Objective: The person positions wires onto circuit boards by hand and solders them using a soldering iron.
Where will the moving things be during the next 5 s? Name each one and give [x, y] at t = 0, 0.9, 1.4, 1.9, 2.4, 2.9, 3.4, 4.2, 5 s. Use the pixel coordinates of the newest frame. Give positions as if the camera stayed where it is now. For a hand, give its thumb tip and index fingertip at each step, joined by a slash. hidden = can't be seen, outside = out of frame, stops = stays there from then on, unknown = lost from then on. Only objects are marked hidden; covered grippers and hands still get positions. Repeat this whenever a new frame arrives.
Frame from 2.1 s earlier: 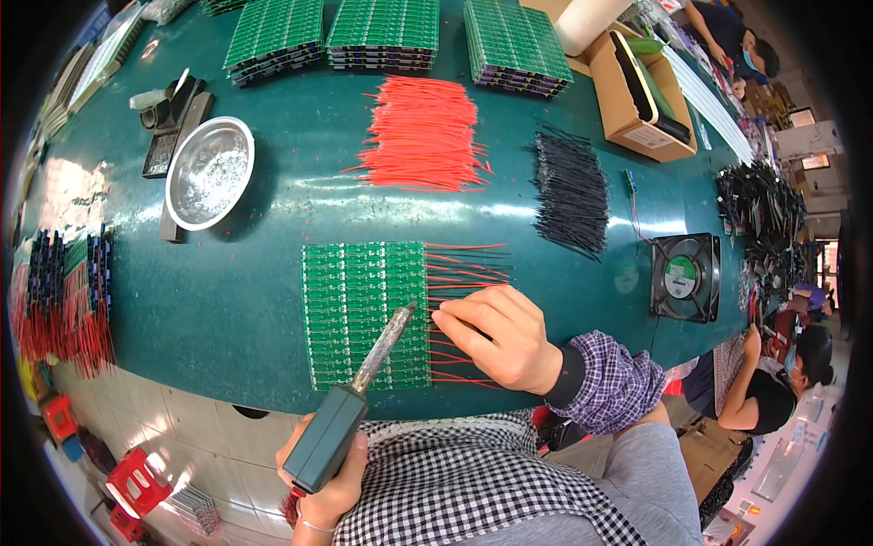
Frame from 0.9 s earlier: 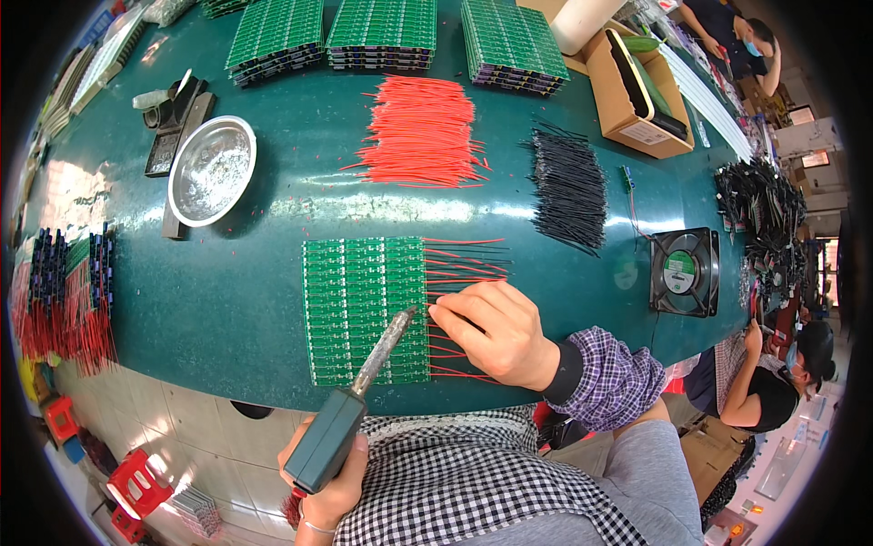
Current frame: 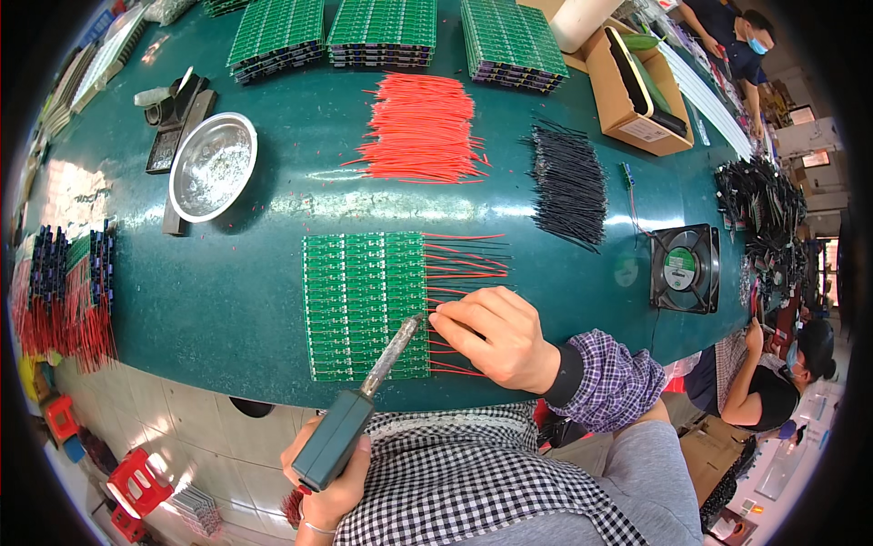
soldering gun with dark green handle: [349, 411] [342, 415] [348, 418] [342, 415] [174, 405] [193, 355] [322, 421] [349, 423] [338, 429]
small bunch of black wires: [432, 313] [434, 319] [434, 322] [433, 315] [433, 321] [432, 326] [432, 332] stops
left hand: [363, 444]/[347, 426] [358, 447]/[343, 432] [360, 448]/[346, 434] [359, 446]/[345, 432] [204, 401]/[173, 391] [240, 377]/[210, 352] [347, 451]/[322, 431] [361, 453]/[347, 439] [355, 458]/[340, 446]
right hand: [452, 338]/[440, 318] [454, 342]/[444, 324] [452, 346]/[440, 329] [451, 340]/[443, 324] [454, 345]/[444, 329] [440, 351]/[430, 329] [449, 356]/[440, 340] stops

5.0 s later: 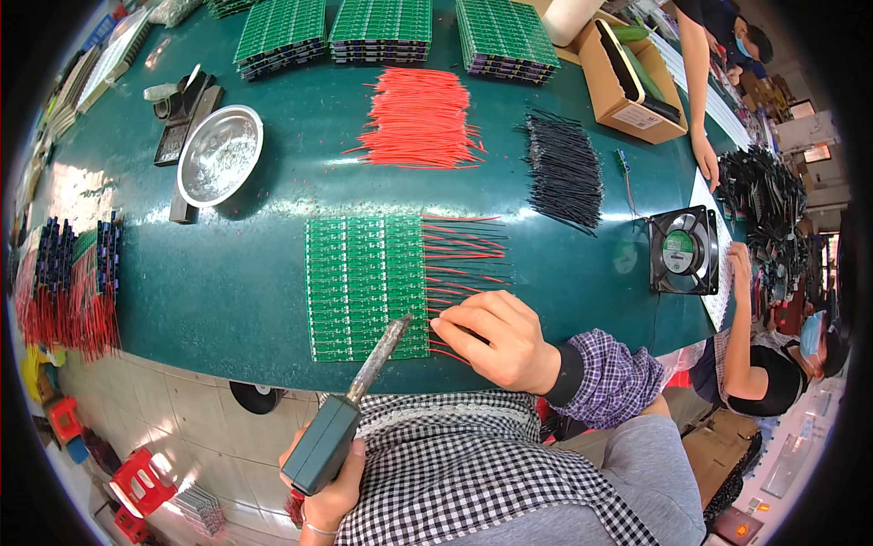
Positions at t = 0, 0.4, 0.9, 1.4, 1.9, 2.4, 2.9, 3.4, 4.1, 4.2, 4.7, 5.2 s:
soldering gun with dark green handle: [338, 415] [344, 416] [350, 417] [350, 418] [343, 420] [345, 422] [352, 422] [341, 428] [347, 430] [349, 430] [341, 432] [262, 398]
small bunch of black wires: [434, 317] [434, 320] [433, 320] [433, 321] [433, 321] [434, 330] [433, 331] [432, 331] [433, 339] [433, 340] [433, 340] hidden
left hand: [355, 445]/[341, 432] [359, 447]/[345, 434] [362, 447]/[347, 434] [362, 446]/[349, 436] [358, 451]/[344, 438] [359, 453]/[344, 441] [364, 451]/[350, 441] [358, 454]/[344, 444] [361, 459]/[346, 446] [363, 457]/[348, 446] [358, 460]/[343, 449] [290, 421]/[254, 399]

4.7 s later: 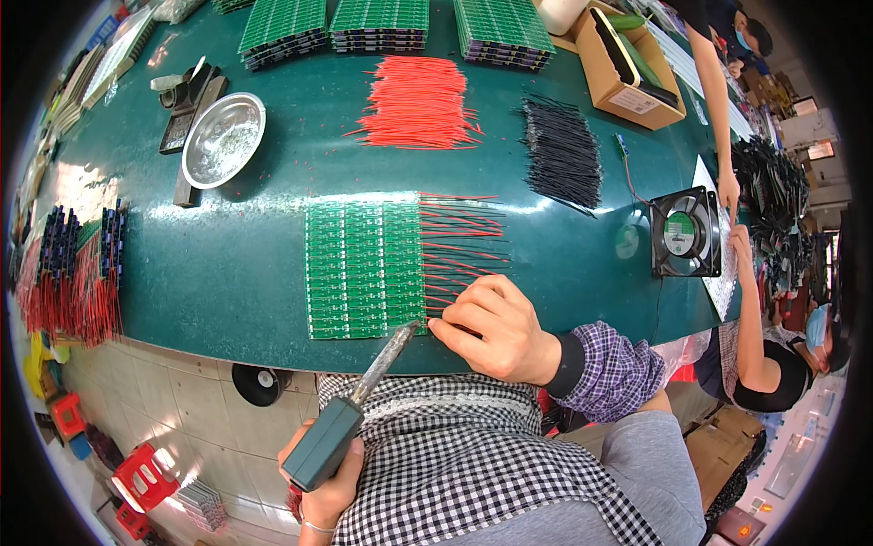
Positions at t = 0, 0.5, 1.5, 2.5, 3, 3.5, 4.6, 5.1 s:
soldering gun with dark green handle: [338, 416] [259, 377] [189, 279] [254, 382] [326, 410] [341, 413] [335, 423] [182, 373]
left hand: [356, 446]/[340, 434] [286, 402]/[251, 378] [229, 322]/[206, 325] [293, 415]/[260, 375] [347, 443]/[325, 422] [358, 444]/[342, 432] [354, 449]/[342, 436] [223, 381]/[181, 369]
right hand: [451, 334]/[441, 324] [453, 338]/[444, 326] [538, 205]/[538, 195] [445, 310]/[449, 300] [440, 330]/[446, 324] [439, 332]/[443, 327] [440, 332]/[444, 328] [460, 325]/[465, 321]

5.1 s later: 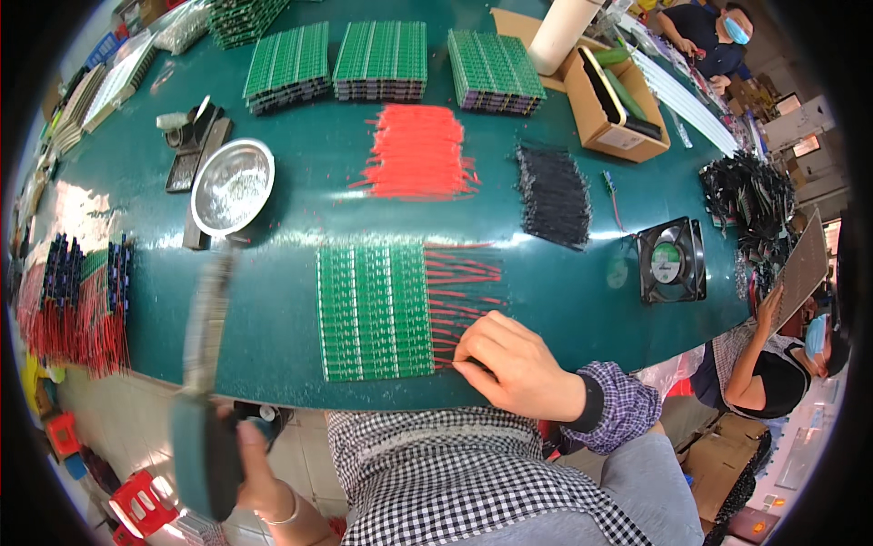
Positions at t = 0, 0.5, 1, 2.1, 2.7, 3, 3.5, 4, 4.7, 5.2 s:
soldering gun with dark green handle: [199, 412] [175, 308] [202, 335] [224, 344] [243, 359] [272, 359] [328, 351] [334, 349] [325, 357] [325, 364]
small bunch of red wires: hidden hidden [403, 174] [396, 176] [397, 226] [398, 251] [396, 259] [396, 259] [396, 259] [394, 269]
left hand: [240, 420]/[198, 408] [210, 333]/[188, 320] [237, 358]/[208, 344] [258, 368]/[227, 350] [275, 386]/[244, 368] [302, 395]/[272, 362] [340, 387]/[327, 371] [341, 386]/[332, 374] [339, 391]/[323, 376] [339, 399]/[321, 383]
right hand: [462, 363]/[467, 359] [426, 174]/[426, 166] [409, 171]/[409, 162] [423, 186]/[405, 170] [412, 238]/[414, 228] [428, 262]/[406, 242] [422, 270]/[406, 249] [421, 270]/[407, 250] [419, 270]/[407, 250] [417, 277]/[407, 259]

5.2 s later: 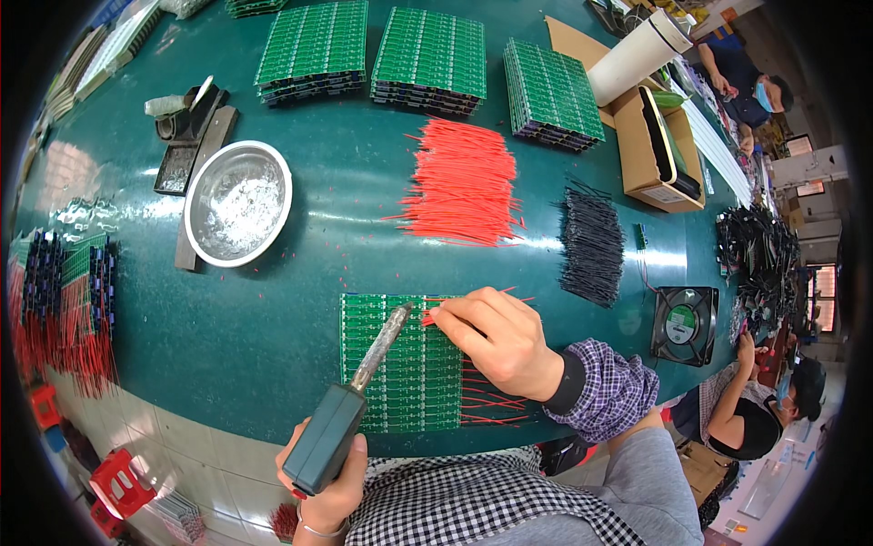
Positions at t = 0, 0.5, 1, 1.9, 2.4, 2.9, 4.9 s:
soldering gun with dark green handle: [341, 405] [350, 405] [341, 412] [346, 412] [352, 411] [340, 418] [338, 425]
small bunch of red wires: [428, 319] [428, 319] [428, 318] [430, 325] [429, 326] [430, 327] [428, 343]
left hand: [356, 441]/[338, 426] [360, 442]/[347, 429] [356, 445]/[343, 433] [357, 450]/[343, 435] [359, 449]/[348, 435] [357, 451]/[340, 438] [355, 457]/[339, 444]

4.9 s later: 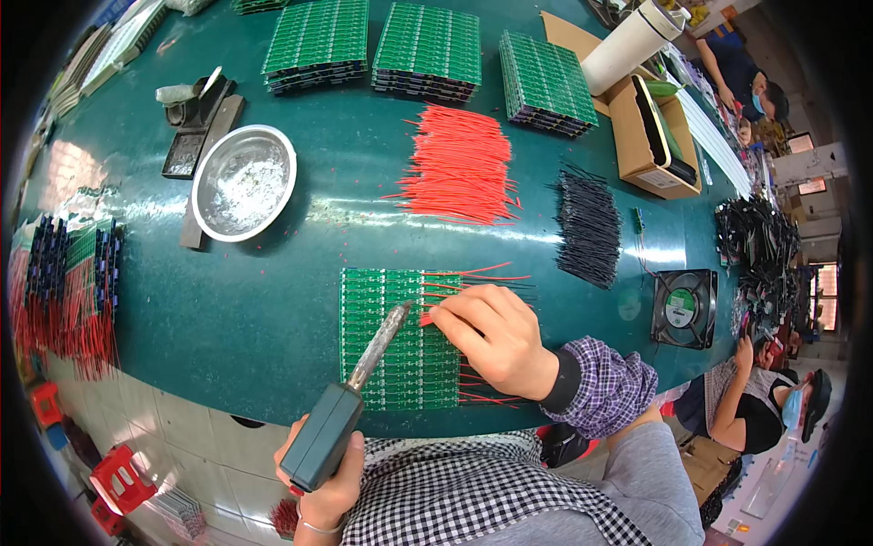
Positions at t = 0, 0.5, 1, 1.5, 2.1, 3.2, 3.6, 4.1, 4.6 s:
soldering gun with dark green handle: [337, 405] [347, 406] [350, 407] [338, 411] [345, 414] [336, 420] [344, 421] [350, 422] [339, 427]
small bunch of red wires: [427, 319] [427, 322] [427, 322] [427, 321] [427, 334] stops
left hand: [353, 439]/[337, 425] [357, 441]/[343, 427] [359, 442]/[344, 429] [354, 443]/[340, 431] [356, 446]/[341, 433] [354, 451]/[339, 439] [356, 453]/[342, 440] [358, 454]/[348, 441] [355, 457]/[340, 443]
right hand: [450, 332]/[437, 309] [452, 337]/[439, 315] [451, 337]/[439, 316] [452, 336]/[439, 314] [452, 349]/[439, 328] stops

